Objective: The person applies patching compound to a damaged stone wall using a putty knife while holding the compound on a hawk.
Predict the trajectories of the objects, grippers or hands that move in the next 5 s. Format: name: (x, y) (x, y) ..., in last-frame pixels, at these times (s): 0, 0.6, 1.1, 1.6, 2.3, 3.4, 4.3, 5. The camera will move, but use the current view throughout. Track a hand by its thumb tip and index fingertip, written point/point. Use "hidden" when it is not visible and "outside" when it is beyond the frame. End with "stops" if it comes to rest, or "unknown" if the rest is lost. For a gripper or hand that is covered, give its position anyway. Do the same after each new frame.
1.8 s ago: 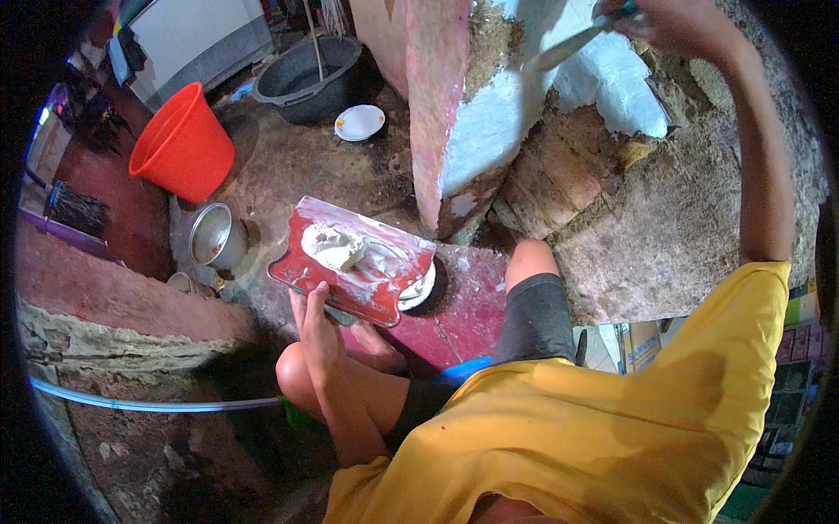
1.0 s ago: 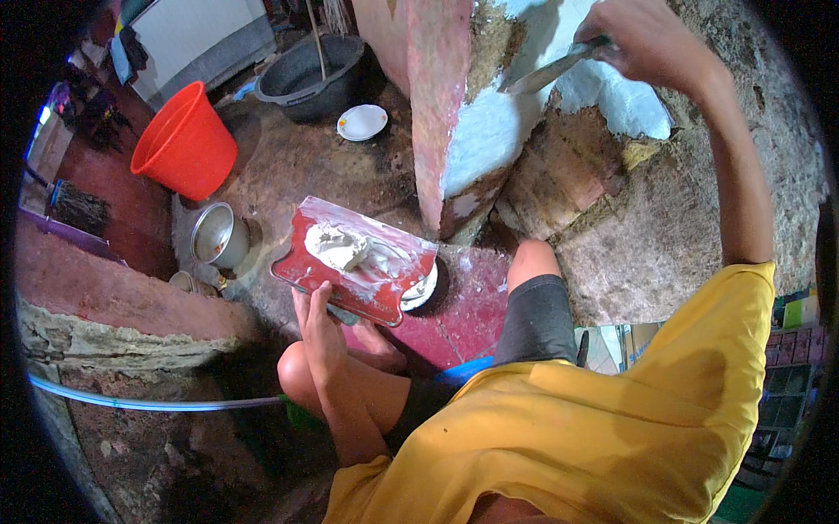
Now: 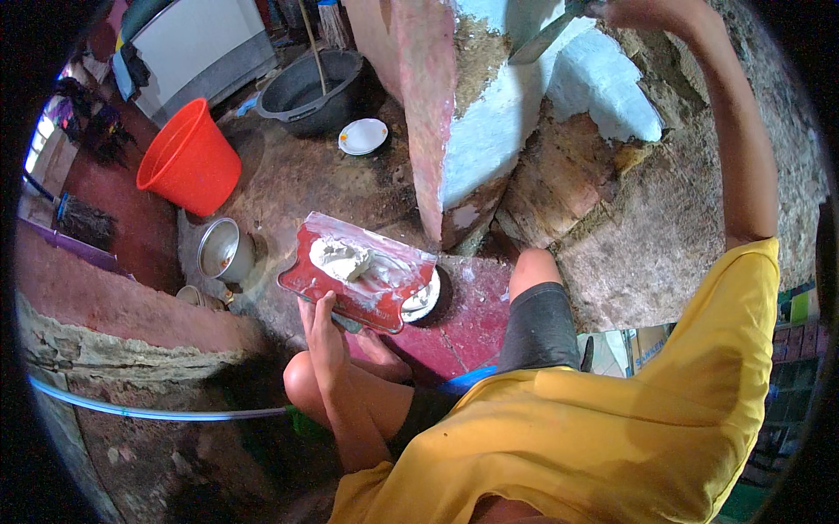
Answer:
red plastic hawk with compound: (359, 272) (354, 276) (356, 276) (356, 274) (353, 276) (354, 276) (360, 274) (388, 281)
teal-handled putty knife: (551, 34) (529, 31) (529, 38) (537, 38) (538, 30) (536, 27) (560, 1) (491, 243)
left hand: (327, 296)/(313, 272) (325, 297)/(311, 273) (325, 297)/(310, 274) (326, 295)/(315, 273) (324, 296)/(313, 275) (325, 297)/(312, 274) (323, 298)/(313, 274) (332, 286)/(343, 256)
right hand: (614, 9)/outside outside (598, 2)/outside (608, 9)/outside (605, 12)/outside (612, 9)/outside (660, 7)/outside (526, 242)/(517, 229)

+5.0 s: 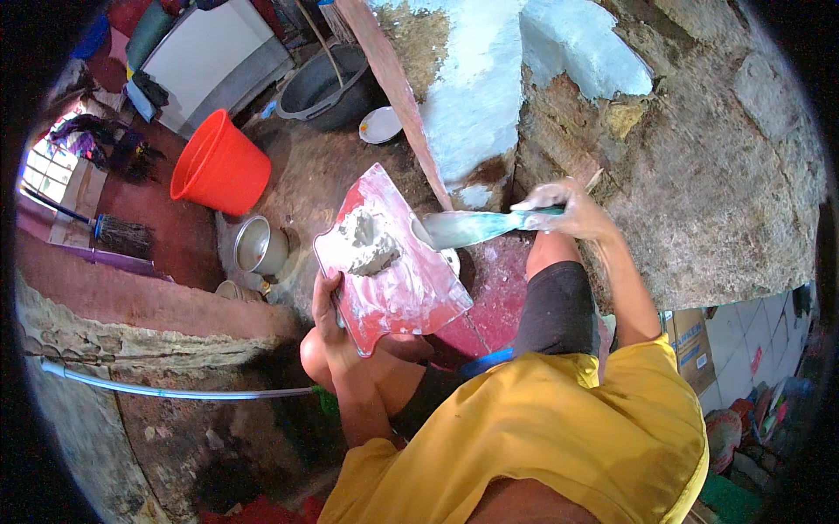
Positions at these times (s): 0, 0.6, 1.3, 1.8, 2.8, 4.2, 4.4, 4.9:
red plastic hawk with compound: (387, 265) (365, 256) (366, 262) stops
teal-handled putty knife: (492, 224) (499, 107) (493, 125) (481, 129) (481, 121) (501, 82) (500, 89) (507, 83)
left hand: (332, 271)/(345, 243) (315, 272)/(330, 249) (316, 279)/(322, 254) (317, 282)/(320, 256) (318, 283)/(320, 255) (329, 283)/(322, 258) (334, 285)/(321, 260) (317, 281)/(323, 251)
right hand: (528, 223)/(520, 209) (504, 152)/(512, 128) (488, 166)/(496, 145) (479, 168)/(486, 146) (483, 163)/(490, 140) (509, 136)/(512, 107) (510, 145)/(513, 117) (504, 139)/(510, 113)

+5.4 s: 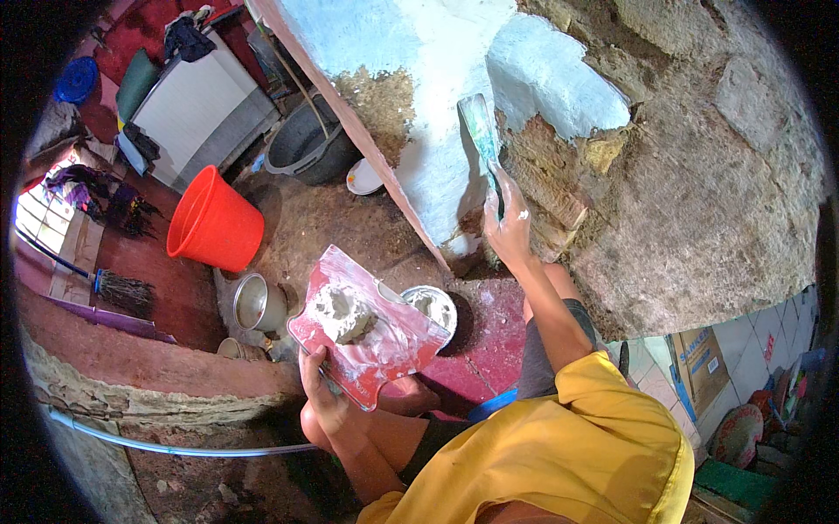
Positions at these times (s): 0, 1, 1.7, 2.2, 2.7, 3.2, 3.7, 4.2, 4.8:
red plastic hawk with compound: (362, 328) (365, 326) (366, 326) (367, 326) (368, 326) (369, 319) (397, 323) (380, 297) (368, 298)
teal-handled putty knife: (484, 139) (486, 104) (484, 115) (485, 99) (483, 97) (462, 204) (446, 315) (543, 260) (494, 298)
right hand: (492, 191)/(498, 164) (496, 160)/(500, 134) (488, 167)/(495, 142) (485, 155)/(495, 130) (484, 155)/(492, 129) (494, 242)/(493, 213) (498, 315)/(479, 294) (574, 283)/(564, 263) (530, 309)/(519, 297)

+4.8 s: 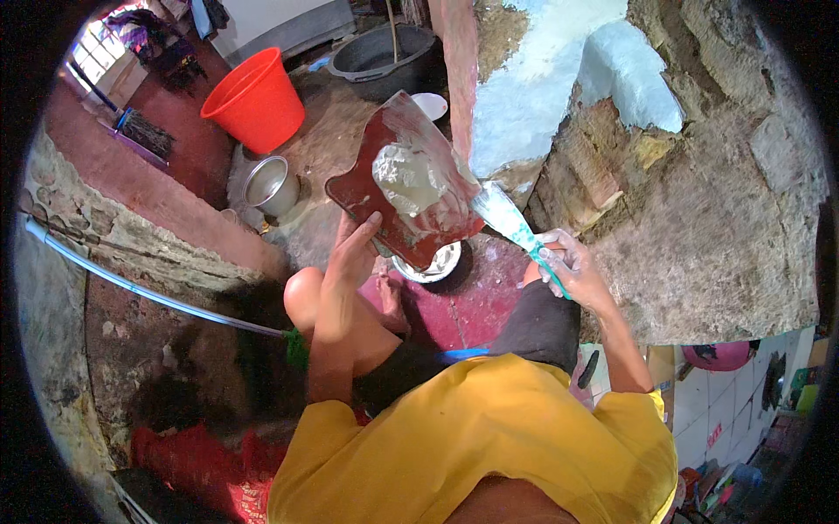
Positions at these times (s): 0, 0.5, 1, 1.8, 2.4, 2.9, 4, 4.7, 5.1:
red plastic hawk with compound: (406, 183) (403, 189) (422, 223) (406, 214) (404, 212) (412, 203) (417, 205) (405, 202) (406, 203)
teal-handled putty knife: (516, 232) (496, 218) (524, 174) (518, 204) (484, 232) (517, 252) (602, 85) outside outside
left hand: (374, 214)/(367, 183) (372, 226)/(366, 192) (373, 215)/(382, 196) (354, 214)/(368, 191) (351, 212)/(361, 190) (381, 218)/(372, 191) (375, 224)/(372, 194) (368, 227)/(366, 196) (368, 230)/(367, 198)
right hand: (545, 254)/(537, 241) (522, 239)/(515, 227) (536, 196)/(534, 175) (516, 218)/(513, 197) (489, 244)/(488, 226) (547, 280)/(541, 259) (614, 139)/(610, 102) (645, 16)/outside (616, 16)/outside

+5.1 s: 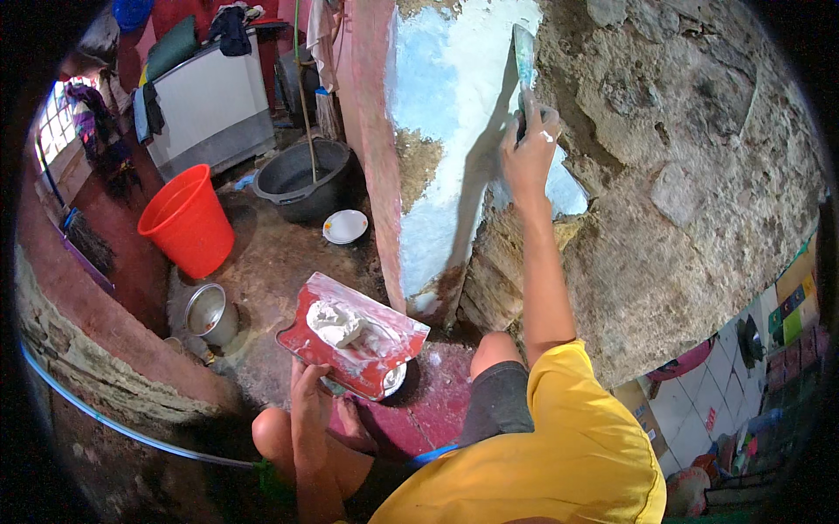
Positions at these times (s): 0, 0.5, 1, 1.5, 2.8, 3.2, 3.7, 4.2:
teal-handled putty knife: (526, 72) (533, 63) (545, 44) (524, 56) (510, 71) (524, 61) (511, 93) (510, 161)
right hand: (517, 122)/(529, 91) (530, 108)/(540, 78) (543, 94)/(555, 65) (525, 101)/(535, 72) (506, 120)/(516, 89) (518, 116)/(528, 83) (507, 145)/(517, 114) (505, 195)/(511, 163)

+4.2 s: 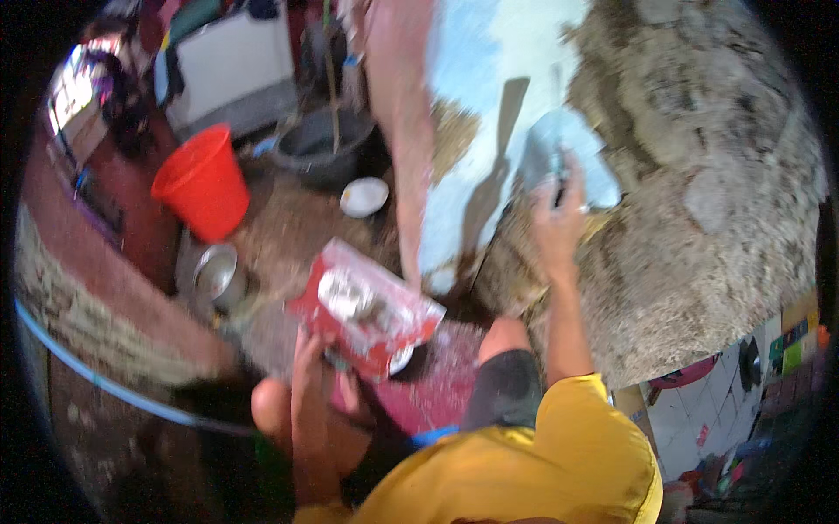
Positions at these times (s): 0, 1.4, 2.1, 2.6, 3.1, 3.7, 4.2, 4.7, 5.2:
red plastic hawk with compound: (364, 308) (379, 295) (365, 296) (386, 308) (407, 329) (391, 315) (369, 294) (385, 299) (393, 301)
teal-handled putty knife: (558, 147) (486, 328) (480, 328) (463, 334) (468, 339) (499, 289) (666, 73) (755, 63) (705, 36)
left hand: (329, 333)/(322, 304) (350, 339)/(340, 301) (349, 331)/(328, 294) (370, 347)/(353, 307) (379, 353)/(373, 311) (357, 335)/(349, 306) (336, 323)/(328, 289) (350, 324)/(346, 288) (359, 323)/(355, 287)
right hand: (549, 180)/(559, 149) (514, 348)/(502, 326) (513, 353)/(504, 327) (492, 359)/(483, 336) (495, 357)/(483, 339) (526, 322)/(513, 292) (672, 124)/(684, 91) (775, 110)/(759, 84) (714, 36)/(706, 19)

